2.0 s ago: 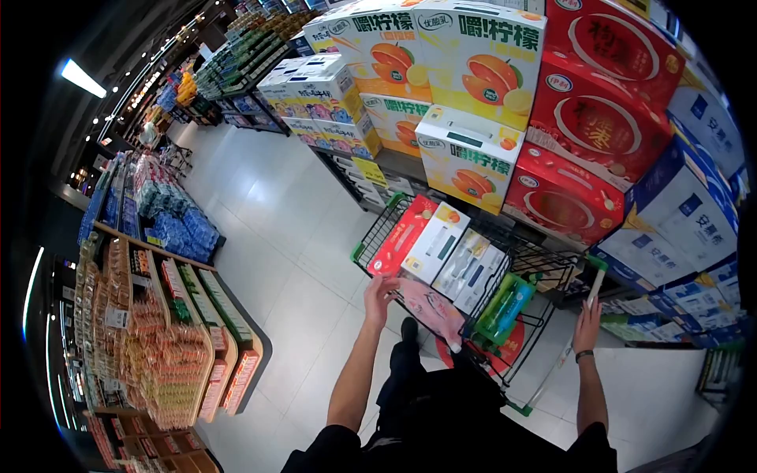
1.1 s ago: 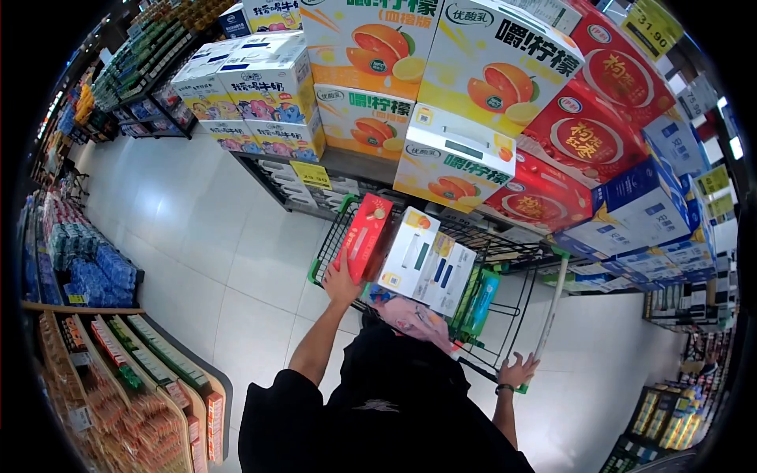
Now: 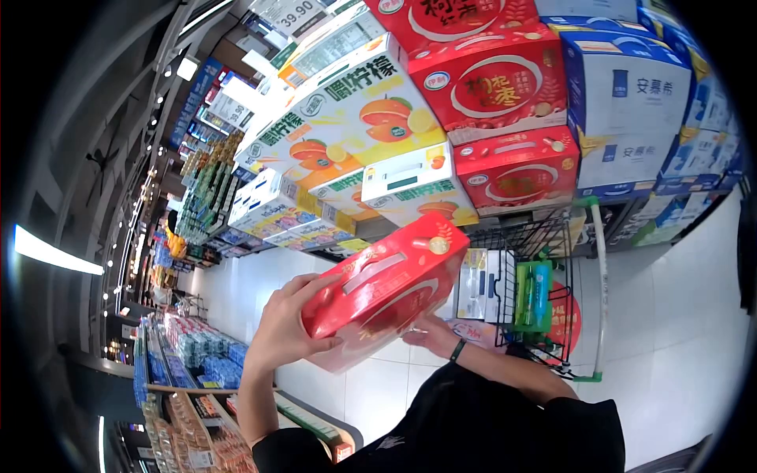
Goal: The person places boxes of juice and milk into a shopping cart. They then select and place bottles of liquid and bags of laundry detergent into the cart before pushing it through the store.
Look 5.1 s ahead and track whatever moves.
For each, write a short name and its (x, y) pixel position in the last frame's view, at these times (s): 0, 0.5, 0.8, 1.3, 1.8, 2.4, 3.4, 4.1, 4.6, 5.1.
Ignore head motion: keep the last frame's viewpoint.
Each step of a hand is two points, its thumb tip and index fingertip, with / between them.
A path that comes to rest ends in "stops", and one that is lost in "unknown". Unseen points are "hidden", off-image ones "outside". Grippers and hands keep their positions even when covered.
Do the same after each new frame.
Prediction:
red goji and date milk box: (384, 290) (483, 134) (501, 101) (507, 108) (506, 99) (502, 106) stops
white and yellow citrus drink box: (450, 302) (450, 302) (450, 302) (450, 302) (450, 302) (434, 278) (367, 278) (382, 249) (356, 199) (347, 202)
left hand: (338, 341)/(339, 277) (391, 214)/(403, 122) (421, 146)/(435, 69) (444, 132)/(463, 74) (444, 113)/(461, 72) (452, 281)/(422, 258) (373, 299)/(346, 259) (328, 315)/(314, 250) (292, 254)/(298, 208) (282, 263)/(281, 214)
right hand: (418, 312)/(407, 312) (528, 183)/(535, 173) (543, 148)/(554, 139) (543, 142)/(539, 155) (542, 136)/(534, 157) (603, 298)/(596, 292) (428, 302)/(427, 299) (420, 251)/(425, 237) (405, 195)/(408, 186) (399, 203)/(401, 199)

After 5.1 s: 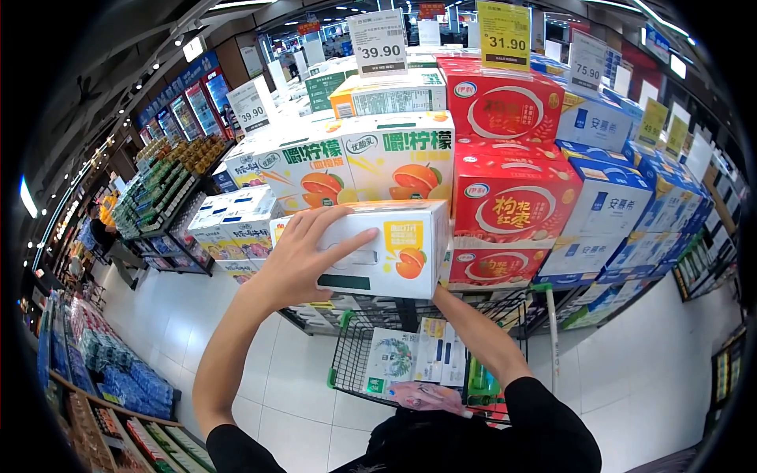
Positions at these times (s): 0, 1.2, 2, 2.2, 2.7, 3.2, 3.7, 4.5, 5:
wire shopping cart with green trim: (438, 357) (438, 357) (438, 357) (438, 357) (438, 357) (435, 360) (417, 368) (381, 382) (358, 395)
white and yellow citrus drink box: (364, 248) (401, 190) stops
left hand: (323, 290)/(375, 236) (380, 184)/(421, 140) (379, 177)/(407, 150) (373, 223)/(386, 192) (400, 372)/(395, 363) (390, 412)/(387, 402) (373, 422)/(370, 408) (333, 438)/(318, 415) (310, 443)/(298, 416)
right hand: (399, 263)/(400, 259) (434, 256)/(434, 272) (446, 301)/(441, 304) (479, 346)/(476, 348) (556, 366)/(568, 354) (540, 368)/(557, 360) (523, 380)/(548, 368) (467, 413)/(477, 398) (415, 472)/(432, 452)

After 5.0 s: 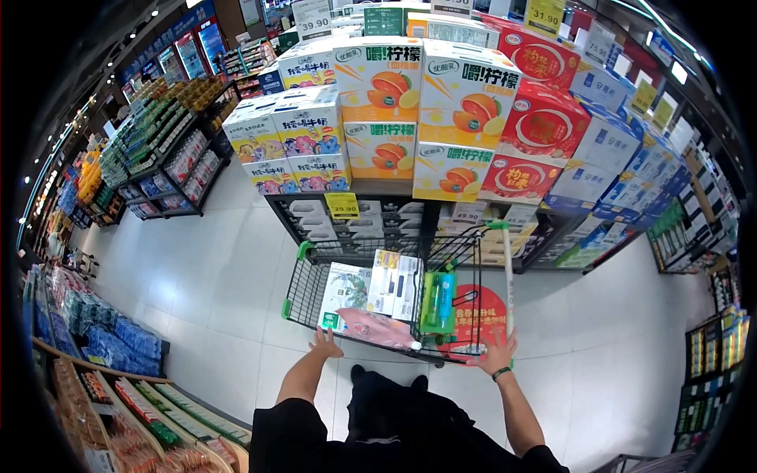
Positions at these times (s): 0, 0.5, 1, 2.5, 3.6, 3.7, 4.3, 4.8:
wire shopping cart with green trim: (396, 296) (366, 296) (340, 289) (318, 251) (316, 248) (315, 248) stops
white milk box with yellow and purple print: (383, 281) (383, 281) (383, 281) (383, 281) (383, 281) (309, 245) (297, 235) (245, 197)
left hand: (344, 356)/(328, 327) (312, 355)/(309, 327) (290, 346)/(287, 319) (256, 308)/(262, 288) (246, 281)/(251, 279) (247, 280)/(251, 278) (251, 262)/(257, 266) (229, 228)/(244, 229)
right hand: (470, 363)/(485, 338) (441, 379)/(456, 347) (413, 365)/(428, 337) (360, 321)/(377, 307) (308, 246)/(318, 247) (311, 244)/(318, 246) (295, 223)/(293, 231) (237, 172)/(230, 179)

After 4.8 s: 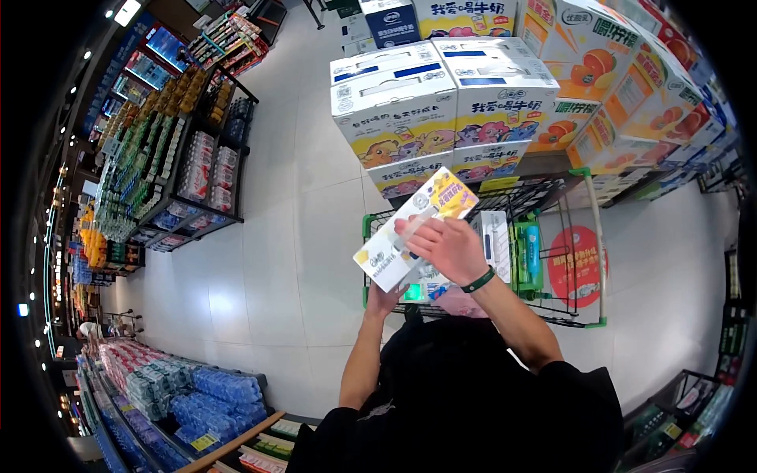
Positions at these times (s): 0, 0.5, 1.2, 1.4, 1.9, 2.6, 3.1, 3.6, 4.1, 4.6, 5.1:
wire shopping cart with green trim: (487, 254) (487, 254) (487, 254) (487, 254) (487, 254) (487, 254) (487, 254) (487, 254) (487, 254) (463, 262) (468, 263)
white milk box with yellow and purple print: (414, 229) (380, 195) (325, 256) (330, 244) (284, 245) (294, 136) (335, 34) (371, 36) (363, 31) (352, 31) (352, 31)
left hand: (375, 270)/(392, 262) (312, 254)/(344, 235) (275, 293)/(296, 272) (260, 285)/(284, 267) (228, 261)/(238, 253) (244, 152)/(251, 131) (297, 46)/(308, 42) (341, 40)/(349, 38) (344, 34)/(355, 36) (334, 42)/(337, 27) (316, 105)/(320, 86)
right hand: (442, 216)/(410, 222) (320, 220)/(299, 196) (330, 313)/(296, 251) (315, 295)/(302, 234) (229, 281)/(215, 244) (243, 155)/(239, 121) (274, 58)/(272, 25) (312, 43)/(324, 14) (321, 38)/(325, 19) (375, 249)/(387, 260) (350, 265)/(368, 268)

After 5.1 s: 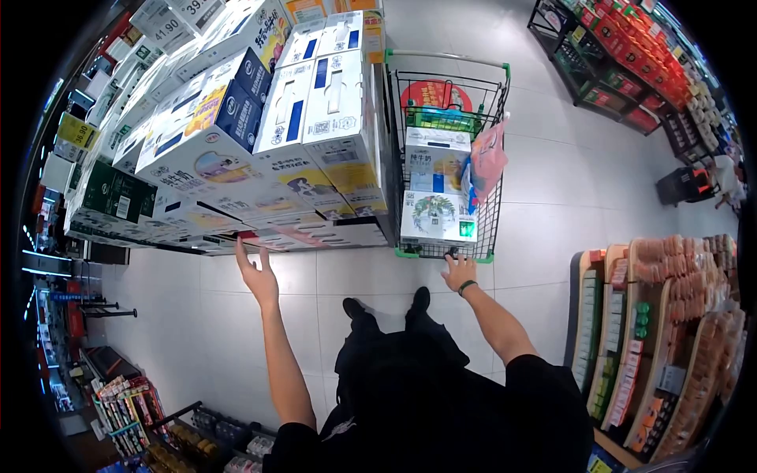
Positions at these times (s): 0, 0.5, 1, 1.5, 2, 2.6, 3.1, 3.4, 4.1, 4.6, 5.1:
wire shopping cart with green trim: (447, 166) (447, 197) (437, 247) (409, 289) (385, 311) (325, 321) (272, 318) (269, 315) (263, 296) (256, 291) (227, 302)
white DHA milk box with golden drop: (436, 160) (436, 160) (436, 160) (436, 160) (436, 160) (436, 160) (436, 160) (436, 160) (274, 300) (245, 282) (172, 282)
left hand: (263, 247)/(238, 238) (268, 361)/(257, 354) (280, 440)/(277, 437) (235, 403)/(232, 398) (193, 359)/(193, 353) (167, 318)/(168, 311) (189, 306)/(194, 298) (203, 309)/(207, 299) (192, 297)/(195, 289) (195, 293)/(192, 281) (151, 300)/(139, 262)
right hand: (442, 275)/(447, 255) (440, 305)/(437, 294) (408, 345)/(397, 330) (357, 364)/(349, 338) (307, 343)/(311, 316) (252, 316)/(262, 295) (206, 305)/(212, 291) (238, 308)/(248, 302) (259, 299)/(265, 299) (223, 284)/(233, 286) (139, 295)/(144, 294)

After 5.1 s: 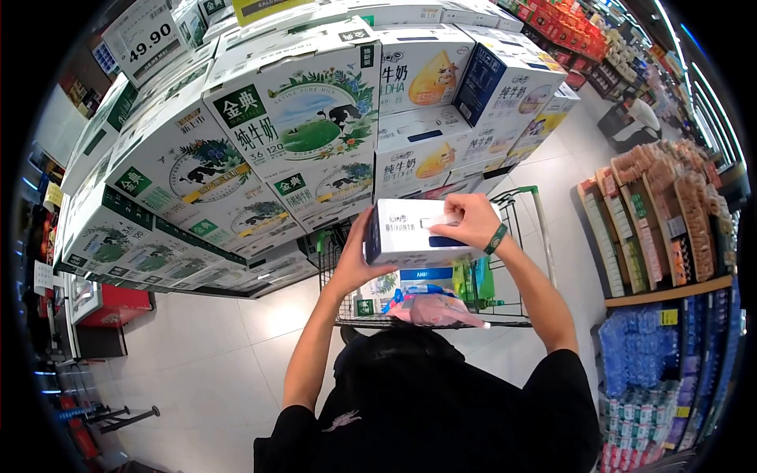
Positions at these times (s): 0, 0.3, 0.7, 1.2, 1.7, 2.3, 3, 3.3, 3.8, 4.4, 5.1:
wire shopping cart with green trim: (432, 272) (432, 272) (432, 272) (432, 272) (432, 272) (432, 272) (428, 270) (430, 273) (414, 292) (366, 338) (272, 381)
white DHA milk box with golden drop: (423, 232) (437, 208) (471, 136) (475, 113) (471, 109) (438, 100) (433, 104) stops
left hand: (395, 269)/(370, 208) (411, 259)/(370, 191) (445, 195)/(440, 114) (460, 167)/(469, 103) (456, 156)/(465, 100) (408, 101)/(426, 78) (382, 283)/(379, 270) (377, 325)/(367, 320) (368, 368)/(358, 353) (323, 439)/(318, 435) (337, 450)/(323, 442)
right hand: (435, 230)/(457, 219) (474, 237)/(467, 197) (524, 168)/(532, 137) (527, 134)/(537, 105) (523, 132)/(534, 106) (460, 86)/(454, 57) (540, 247)/(555, 240) (536, 262)/(552, 255) (523, 279)/(542, 268) (466, 318)/(480, 294) (351, 398)/(357, 389)

